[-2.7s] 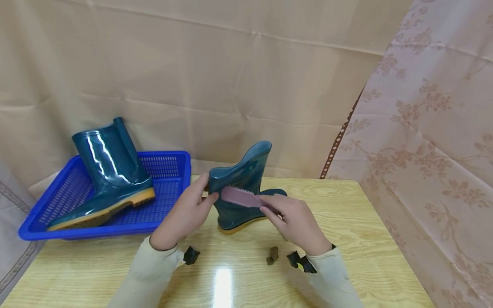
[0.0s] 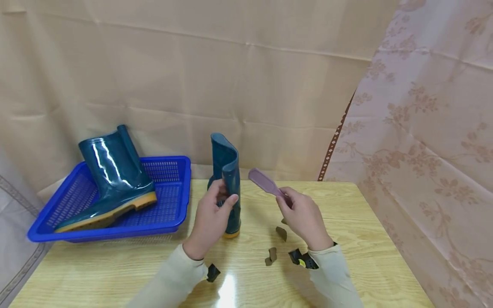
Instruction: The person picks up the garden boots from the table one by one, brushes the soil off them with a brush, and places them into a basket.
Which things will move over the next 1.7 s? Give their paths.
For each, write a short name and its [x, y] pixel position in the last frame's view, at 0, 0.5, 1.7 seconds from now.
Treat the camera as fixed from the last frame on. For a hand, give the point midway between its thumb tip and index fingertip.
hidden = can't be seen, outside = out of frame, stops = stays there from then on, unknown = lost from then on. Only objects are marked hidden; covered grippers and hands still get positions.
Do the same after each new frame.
teal rubber garden boot: [226, 185] [242, 190] hidden

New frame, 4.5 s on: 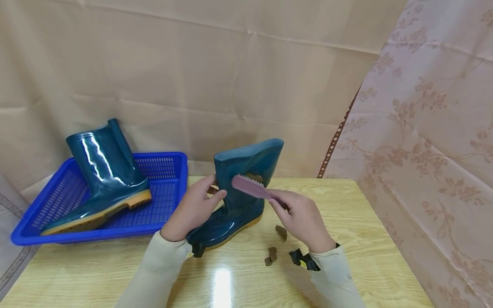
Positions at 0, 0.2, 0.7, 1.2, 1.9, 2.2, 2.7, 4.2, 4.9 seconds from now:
mauve scrubbing brush: [260, 191] [265, 189] [259, 197] [267, 190] [267, 193] [274, 192] stops
right hand: [268, 197] [272, 197] [268, 201] [277, 197] [275, 199] [280, 199] stops

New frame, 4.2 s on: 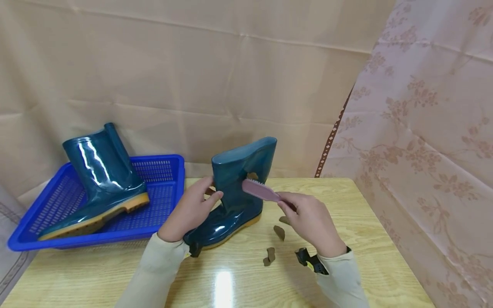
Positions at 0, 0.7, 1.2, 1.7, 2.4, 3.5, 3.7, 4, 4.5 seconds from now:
mauve scrubbing brush: [269, 193] [270, 192] [277, 193] [282, 196] [275, 190] [260, 194] [266, 191] [276, 198] [254, 199]
right hand: [276, 200] [276, 200] [284, 200] [290, 204] [285, 202] [270, 202] [275, 202] [282, 206] [264, 206]

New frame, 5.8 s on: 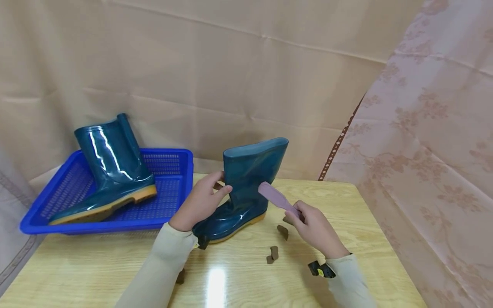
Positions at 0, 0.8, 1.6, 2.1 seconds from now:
mauve scrubbing brush: [280, 200] [313, 223] [312, 229] [314, 233]
right hand: [290, 216] [319, 235] [317, 244] unknown

